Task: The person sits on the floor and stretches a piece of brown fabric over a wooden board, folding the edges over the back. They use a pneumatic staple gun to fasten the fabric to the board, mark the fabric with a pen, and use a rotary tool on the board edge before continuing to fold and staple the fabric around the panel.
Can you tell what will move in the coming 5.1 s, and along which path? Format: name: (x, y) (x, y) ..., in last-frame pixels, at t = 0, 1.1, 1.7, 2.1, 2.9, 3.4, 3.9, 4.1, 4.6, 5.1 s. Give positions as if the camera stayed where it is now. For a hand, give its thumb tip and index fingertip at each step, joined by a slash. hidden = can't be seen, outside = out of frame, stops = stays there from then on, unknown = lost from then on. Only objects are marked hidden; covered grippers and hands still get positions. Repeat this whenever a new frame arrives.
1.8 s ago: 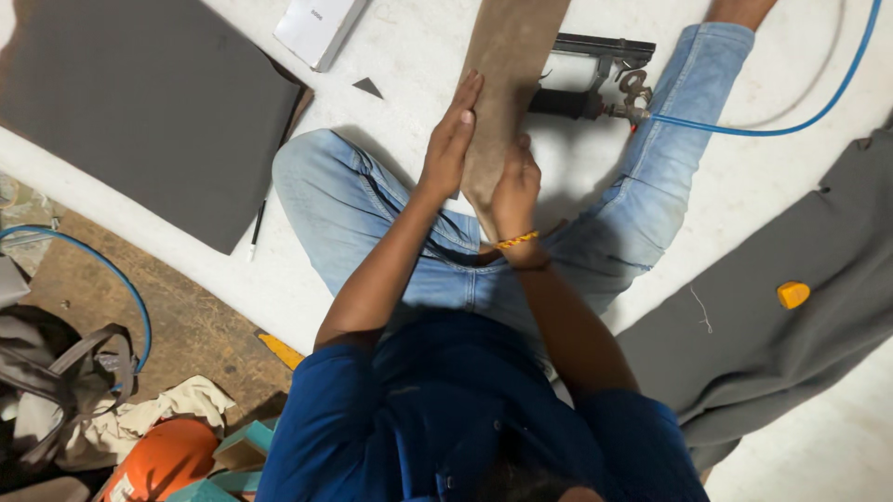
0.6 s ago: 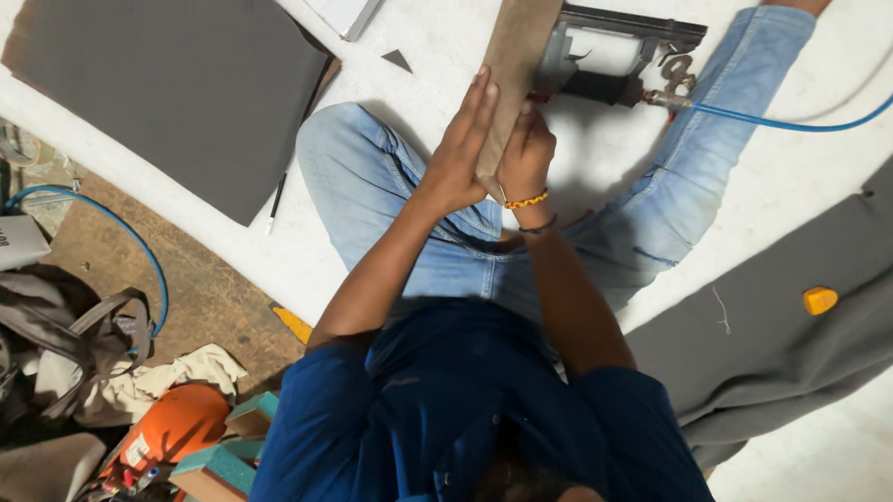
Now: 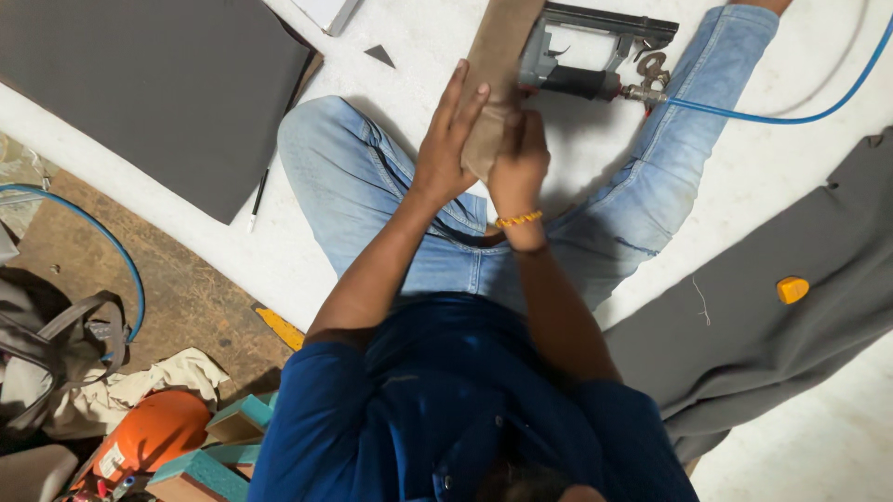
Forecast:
board wrapped in brown fabric: (497, 70) (464, 67) (490, 57) (478, 42) (469, 28) (466, 22) (461, 29) (461, 26) (459, 23) (498, 35)
grey and red pneumatic staple gun: (579, 56) (579, 56) (579, 56) (579, 56) (570, 51) (492, 138) (477, 144) (477, 144) (552, 33) (590, 54)
left hand: (504, 150)/(490, 84) (422, 54)/(426, 12) (482, 99)/(471, 39) (466, 123)/(435, 62) (423, 95)/(395, 49) (417, 101)/(393, 55) (422, 102)/(395, 57) (423, 99)/(396, 58) (436, 116)/(394, 70) (499, 166)/(453, 83)
right hand: (512, 118)/(509, 121) (464, 111)/(469, 98) (472, 112)/(471, 100) (464, 101)/(457, 99) (563, 75)/(574, 52) (485, 173)/(484, 158) (479, 178)/(481, 166) (478, 180)/(480, 168) (545, 86)/(554, 70) (540, 62)/(507, 80)

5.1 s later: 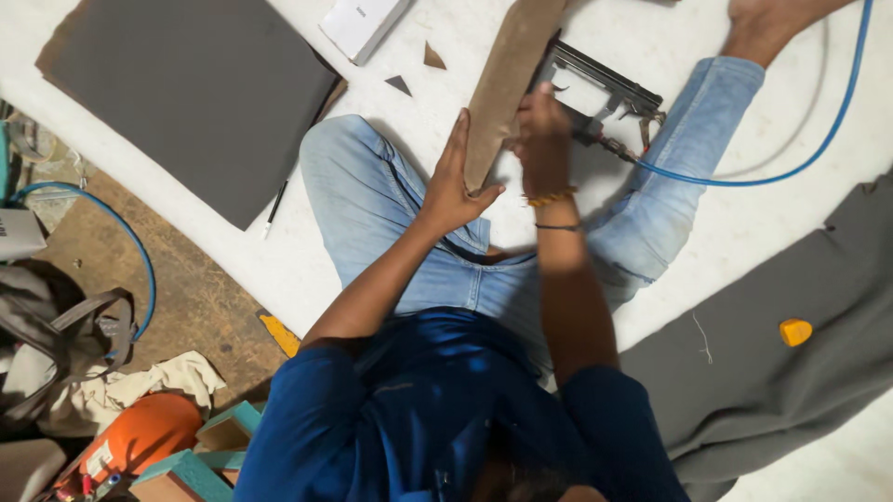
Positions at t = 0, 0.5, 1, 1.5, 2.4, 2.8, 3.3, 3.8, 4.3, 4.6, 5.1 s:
board wrapped in brown fabric: (508, 72) (509, 77) (517, 77) (503, 78) (493, 70) (484, 76) (477, 60) (473, 54) (476, 75) stops
grey and red pneumatic staple gun: (593, 92) (593, 92) (593, 92) (593, 92) (593, 92) (580, 86) (553, 111) (543, 96) (523, 133) (538, 130) (514, 140)
left hand: (503, 190)/(464, 111) (456, 67)/(463, 51) (502, 129)/(507, 76) (477, 75)/(485, 41) (458, 134)/(493, 76) (440, 118)/(474, 69) (432, 114)/(451, 90) (425, 118)/(454, 82) (420, 120)/(436, 41) (423, 113)/(436, 35) (428, 124)/(434, 36)
right hand: (545, 97)/(514, 112) (526, 105)/(501, 106) (518, 128)/(501, 114) (508, 119)/(493, 110) (485, 112)/(486, 119) (552, 120)/(552, 100) (520, 145)/(524, 130) (513, 134)/(523, 118) (498, 167)/(503, 142) (508, 162)/(511, 141) (487, 174)/(495, 143)

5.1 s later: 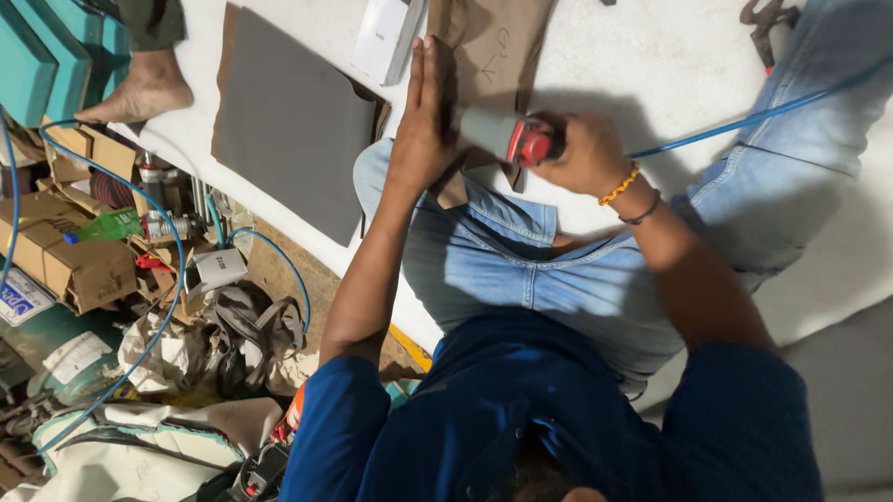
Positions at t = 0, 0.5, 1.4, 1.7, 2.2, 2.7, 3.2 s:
board wrapped in brown fabric: (486, 59) (483, 77) (488, 63) (493, 49) (506, 44) (485, 56) (481, 30)
grey and red pneumatic staple gun: (508, 135) (594, 65) (527, 155) (531, 153) (531, 155) (558, 71) (635, 15)
left hand: (459, 124)/(426, 40) (468, 156)/(440, 122) (473, 164)/(473, 148) (477, 162)/(475, 148) (479, 152)/(476, 145) (474, 143)/(473, 120) (437, 66)/(426, 40)
right hand: (528, 162)/(531, 124) (610, 100)/(609, 66) (549, 183)/(549, 163) (552, 179)/(556, 163) (556, 178)/(561, 164) (589, 97)/(604, 65) (630, 54)/(637, 14)

